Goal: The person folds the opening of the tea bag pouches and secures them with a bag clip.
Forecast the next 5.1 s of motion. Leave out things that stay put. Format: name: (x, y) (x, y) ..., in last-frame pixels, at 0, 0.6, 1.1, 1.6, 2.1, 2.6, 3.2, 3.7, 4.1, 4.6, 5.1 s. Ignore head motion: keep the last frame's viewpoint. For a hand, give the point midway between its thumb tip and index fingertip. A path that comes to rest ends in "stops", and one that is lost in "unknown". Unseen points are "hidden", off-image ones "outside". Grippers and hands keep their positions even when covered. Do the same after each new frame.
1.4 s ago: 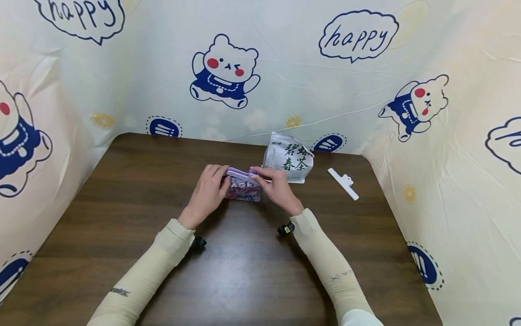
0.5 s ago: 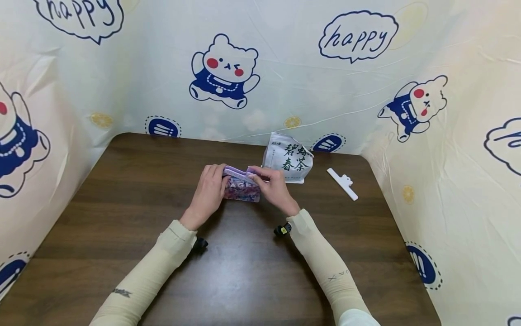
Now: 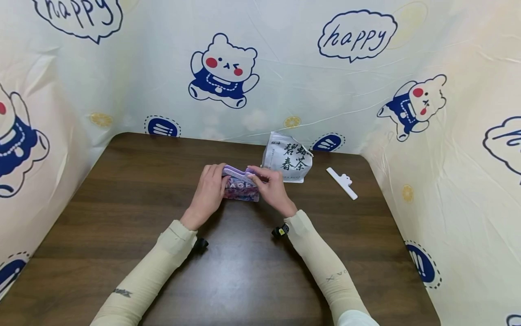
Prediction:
purple printed tea pouch: (237, 186) (236, 187) (240, 188) (239, 188) (233, 175) (229, 163) (230, 163) (228, 161) stops
purple bag clip: (243, 174) (243, 175) (245, 178) (243, 178) (235, 162) (232, 148) (232, 150) (241, 146) stops
left hand: (220, 171) (222, 173) (231, 175) (229, 176) (222, 160) (219, 147) (219, 149) (235, 145) (266, 135) (283, 140) (282, 142)
right hand: (240, 172) (240, 173) (239, 178) (236, 179) (227, 163) (224, 150) (224, 152) (236, 145) (280, 134) (296, 145) (296, 146)

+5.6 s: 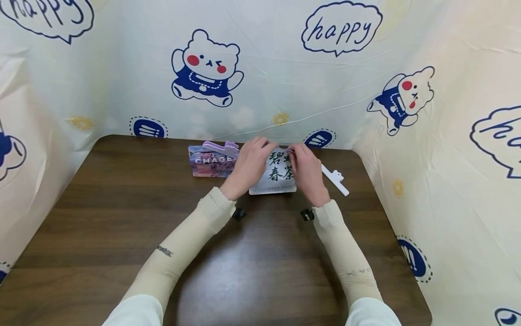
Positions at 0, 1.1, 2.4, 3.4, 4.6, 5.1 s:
white tea pouch with green characters: (274, 170) (247, 181) (246, 184) (246, 185) (243, 184) (242, 184)
left hand: (265, 150) (235, 163) (248, 164) (256, 165) (239, 165) (237, 164)
right hand: (281, 151) (253, 169) stops

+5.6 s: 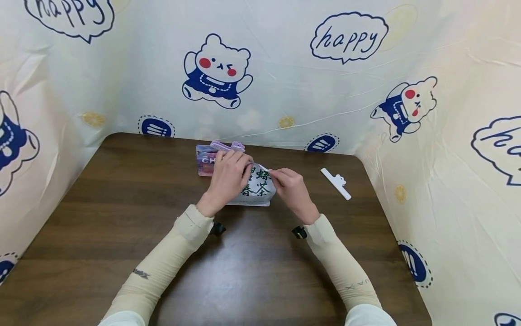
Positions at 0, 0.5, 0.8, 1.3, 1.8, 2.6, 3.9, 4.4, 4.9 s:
right hand: (262, 175) (258, 180) (256, 182) (253, 181) (251, 173) stops

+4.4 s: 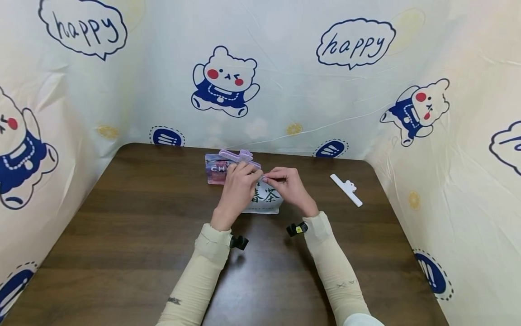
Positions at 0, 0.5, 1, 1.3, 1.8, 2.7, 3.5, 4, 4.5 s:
right hand: (256, 180) (256, 179) (256, 177) (255, 177) (257, 178) (259, 178) (262, 178) (265, 179) (267, 180)

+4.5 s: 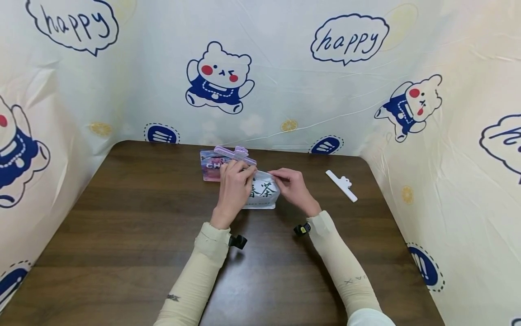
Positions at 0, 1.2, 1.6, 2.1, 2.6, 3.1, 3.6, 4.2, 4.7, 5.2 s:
right hand: (263, 177) (265, 178) (252, 176) (248, 174) (247, 175) (251, 176) (256, 177) (258, 177) (263, 179) (265, 179)

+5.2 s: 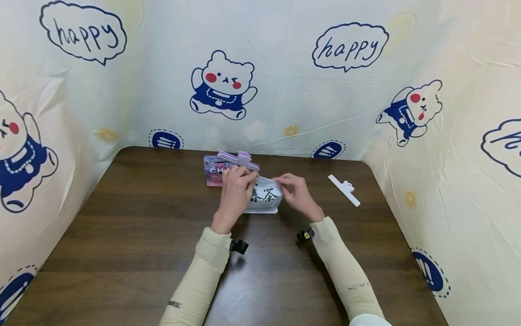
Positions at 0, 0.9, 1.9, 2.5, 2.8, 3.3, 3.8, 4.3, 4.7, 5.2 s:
white bag clip: (344, 190) (344, 190) (341, 189) (309, 182) (294, 180) (276, 180) (277, 177) (280, 177) (281, 179) (284, 182)
right hand: (268, 183) (303, 170) (335, 183) (301, 179) (287, 177) (274, 179) (277, 177) (280, 178) stops

